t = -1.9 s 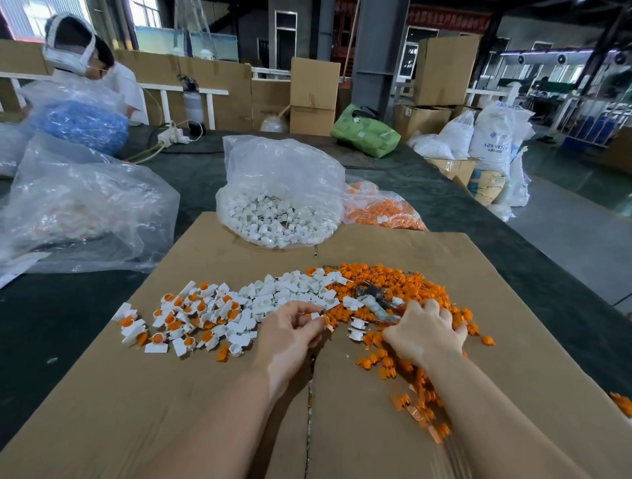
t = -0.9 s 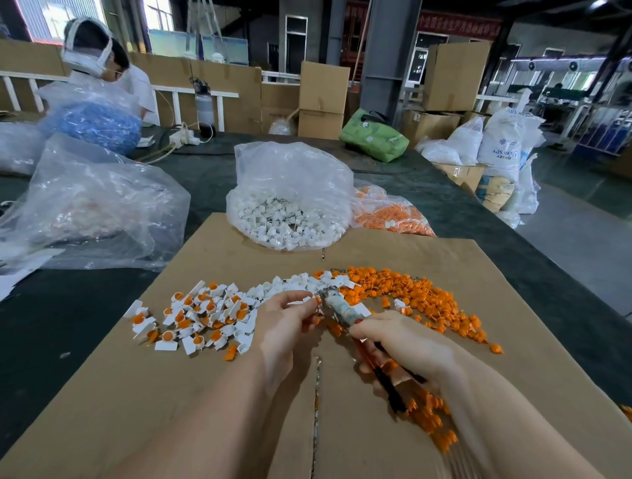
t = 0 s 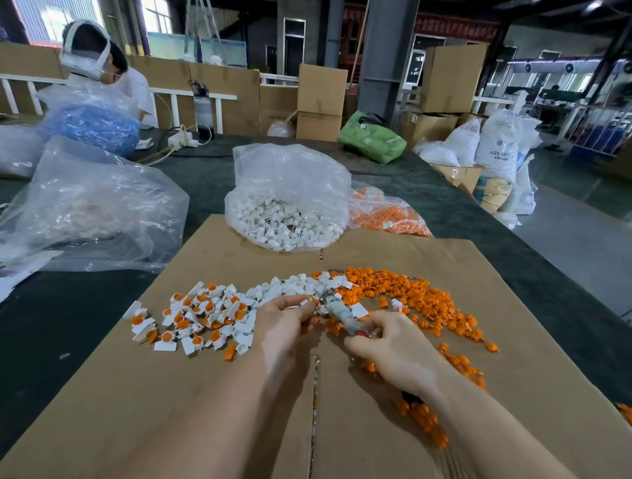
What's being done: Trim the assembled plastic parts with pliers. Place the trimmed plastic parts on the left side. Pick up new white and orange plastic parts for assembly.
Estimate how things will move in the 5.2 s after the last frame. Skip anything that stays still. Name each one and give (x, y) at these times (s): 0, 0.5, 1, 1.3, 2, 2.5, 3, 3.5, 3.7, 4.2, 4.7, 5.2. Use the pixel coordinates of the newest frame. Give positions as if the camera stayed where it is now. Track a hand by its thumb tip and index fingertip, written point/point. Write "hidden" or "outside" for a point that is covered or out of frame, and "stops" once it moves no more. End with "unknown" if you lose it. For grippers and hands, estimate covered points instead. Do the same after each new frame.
pliers with red and black handles: (352, 324) (394, 319) (400, 323) stops
assembled white and orange plastic part: (315, 301) (317, 320) (321, 325) (322, 333) (309, 322) hidden hidden hidden hidden hidden hidden hidden
left hand: (311, 308)/(310, 301) (311, 315)/(316, 309) (316, 318)/(328, 315) (334, 343)/(333, 322) (314, 321)/(320, 317) (238, 301)/(252, 297) (290, 308)/(298, 286) (315, 305)/(316, 297) (327, 311)/(331, 311) (325, 321)/(328, 325) (327, 322)/(330, 330) (328, 326)/(329, 332)
right hand: (344, 335)/(356, 336) (381, 323)/(407, 306) (330, 347)/(326, 337) (332, 341)/(330, 341) (351, 338)/(348, 334) (366, 352)/(358, 341) (359, 356)/(357, 342) (355, 358)/(361, 336) (361, 359)/(357, 346) (361, 364)/(357, 347) (343, 331)/(342, 327) (340, 334)/(342, 333)

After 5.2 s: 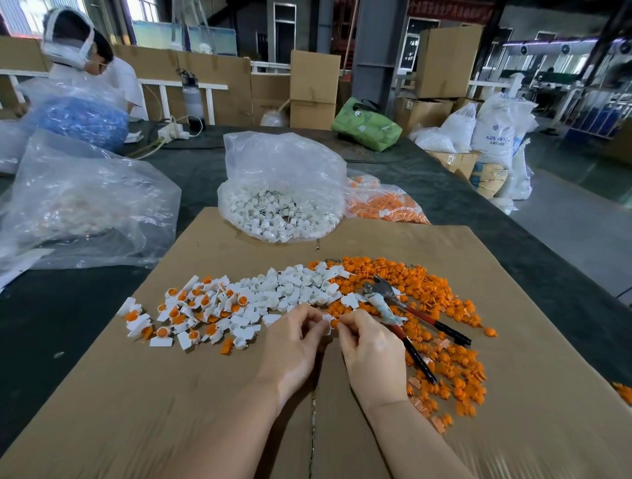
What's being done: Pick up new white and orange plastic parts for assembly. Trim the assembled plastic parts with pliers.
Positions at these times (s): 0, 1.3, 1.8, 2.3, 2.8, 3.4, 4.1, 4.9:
pliers with red and black handles: (398, 313) (398, 313) (398, 313) (398, 313) (389, 307) (354, 305) (342, 309) (388, 306)
small white plastic part: (328, 319) (327, 320) (323, 317) (322, 319) (319, 311) (313, 285) (305, 289) (315, 302)
left hand: (326, 316)/(327, 322) (326, 318)/(332, 325) (316, 314)/(325, 312) (319, 312)/(329, 308) (323, 308)/(327, 303) (312, 285)/(313, 280) (305, 291)/(307, 286) (312, 300)/(324, 291)
right hand: (339, 324)/(340, 323) (334, 322)/(339, 331) (329, 333)/(333, 320) (332, 325)/(326, 311) (384, 315)/(403, 294) (352, 313)/(361, 331) (333, 314)/(342, 329) (373, 311)/(401, 295)

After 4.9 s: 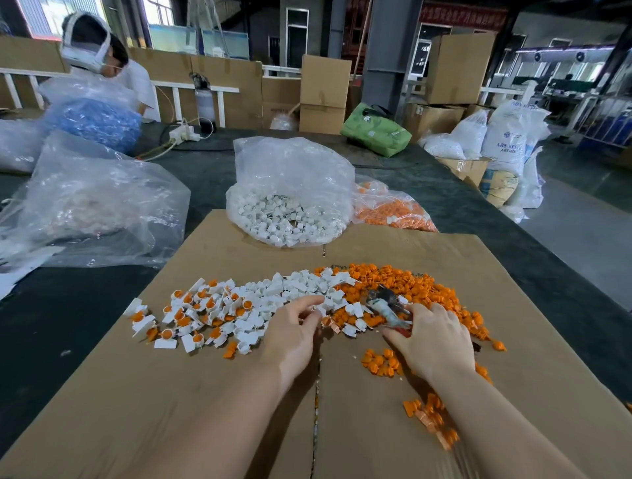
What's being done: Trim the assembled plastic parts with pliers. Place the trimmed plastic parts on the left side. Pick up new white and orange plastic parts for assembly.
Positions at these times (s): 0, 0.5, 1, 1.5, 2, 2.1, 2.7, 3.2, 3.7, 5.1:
small white plastic part: (320, 309) (328, 325) (323, 330) (322, 326) (254, 288) (239, 286) hidden hidden hidden hidden
small orange plastic cap: hidden (326, 334) (324, 335) (322, 328) (256, 289) (239, 288) hidden hidden hidden hidden
small white plastic part: hidden hidden hidden hidden hidden hidden hidden (308, 324) (311, 325) (327, 321)
left hand: (317, 307)/(329, 298) (322, 318)/(334, 314) (335, 339)/(338, 319) (332, 330)/(335, 315) (258, 291)/(260, 282) (239, 290)/(244, 282) (284, 301)/(294, 289) (306, 317)/(309, 311) (310, 316)/(311, 309) (326, 319)/(328, 324)
right hand: (378, 319)/(407, 304) (335, 339)/(332, 334) (336, 341)/(327, 330) (348, 339)/(346, 331) (360, 355)/(356, 336) (360, 352)/(354, 334) (357, 343)/(347, 328) (342, 358)/(343, 343) (360, 352)/(354, 338) (339, 332)/(342, 335)

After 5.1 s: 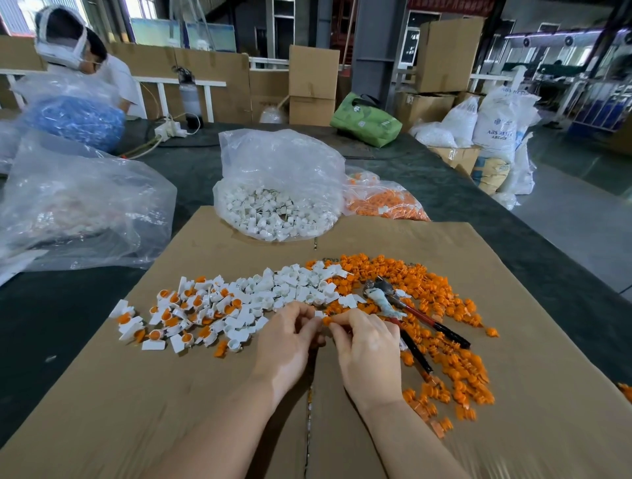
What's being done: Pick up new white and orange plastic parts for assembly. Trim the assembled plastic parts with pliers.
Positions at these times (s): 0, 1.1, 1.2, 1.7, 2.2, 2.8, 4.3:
pliers with red and black handles: (396, 309) (396, 309) (396, 309) (396, 309) (396, 309) (392, 305) (339, 311)
small white plastic part: (319, 315) (317, 315) (317, 315) (317, 316) (317, 314) (316, 311) (298, 284)
left hand: (317, 313)/(319, 317) (313, 317)/(320, 312) (313, 316)/(320, 312) (315, 318)/(320, 315) (323, 316)/(321, 313) (319, 310)/(320, 307) (301, 288)/(305, 292)
right hand: (331, 326)/(334, 328) (326, 326)/(322, 307) (326, 325)/(320, 309) (326, 325)/(321, 312) (326, 324)/(321, 309) (393, 321)/(411, 307) (341, 328)/(347, 325)

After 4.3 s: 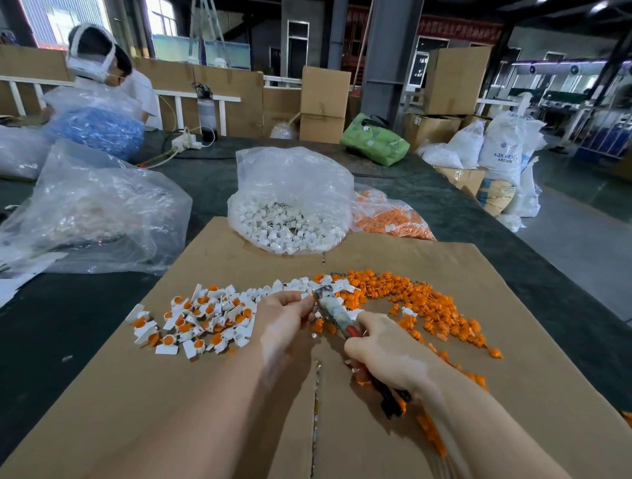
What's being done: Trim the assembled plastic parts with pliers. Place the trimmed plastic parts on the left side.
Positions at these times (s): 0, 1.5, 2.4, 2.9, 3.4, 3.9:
pliers with red and black handles: (348, 325) (402, 325) stops
small white plastic part: (307, 296) (326, 336) (327, 337) (324, 342) (325, 344) (326, 338)
left hand: (310, 301)/(314, 304) (336, 345)/(335, 321) (334, 346)/(335, 324) (331, 348)/(336, 327) (332, 350)/(338, 330) (332, 349)/(335, 325)
right hand: (349, 342)/(355, 339) (336, 345)/(333, 344) (339, 347)/(336, 340) (331, 350)/(331, 351) (332, 356)/(339, 357) (340, 347)/(333, 343)

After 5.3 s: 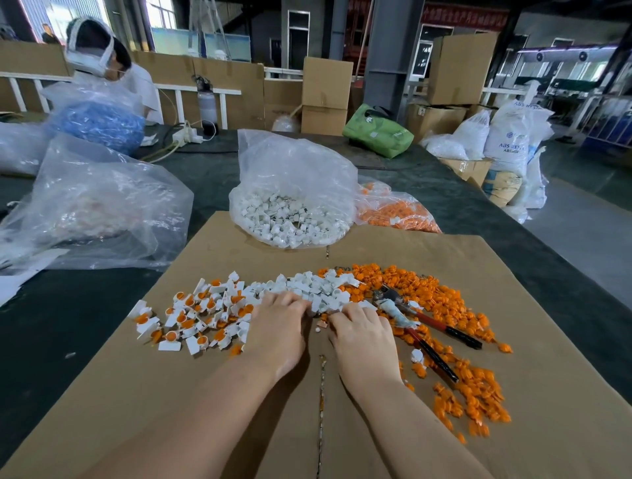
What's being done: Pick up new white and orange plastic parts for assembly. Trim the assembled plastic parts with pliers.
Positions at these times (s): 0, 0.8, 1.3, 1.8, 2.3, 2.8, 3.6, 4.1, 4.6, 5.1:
pliers with red and black handles: (408, 319) (408, 319) (408, 319) (408, 319) (408, 319) (408, 319) (408, 319) (408, 319) (414, 319) (381, 314)
small white plastic part: hidden (317, 313) (332, 321) (333, 330) (334, 336) (330, 329) (329, 329) (328, 326) (328, 324) (322, 297)
small orange plastic cap: hidden hidden (347, 323) (343, 330) (340, 338) (336, 333) (337, 334) (337, 330) (337, 329) (330, 298)
left hand: (299, 310)/(313, 288) (329, 305)/(325, 304) (332, 317)/(334, 318) (335, 326)/(340, 326) (336, 334)/(341, 333) (327, 323)/(337, 319) (330, 326)/(337, 322) (335, 323)/(332, 319) (334, 320)/(331, 315) (329, 300)/(328, 298)
right hand: (331, 326)/(326, 304) (348, 355)/(343, 336) (356, 327)/(352, 325) (348, 332)/(346, 325) (346, 345)/(345, 343) (339, 340)/(338, 324) (339, 340)/(334, 325) (378, 315)/(386, 297) (412, 337)/(427, 320) (369, 315)/(370, 326)

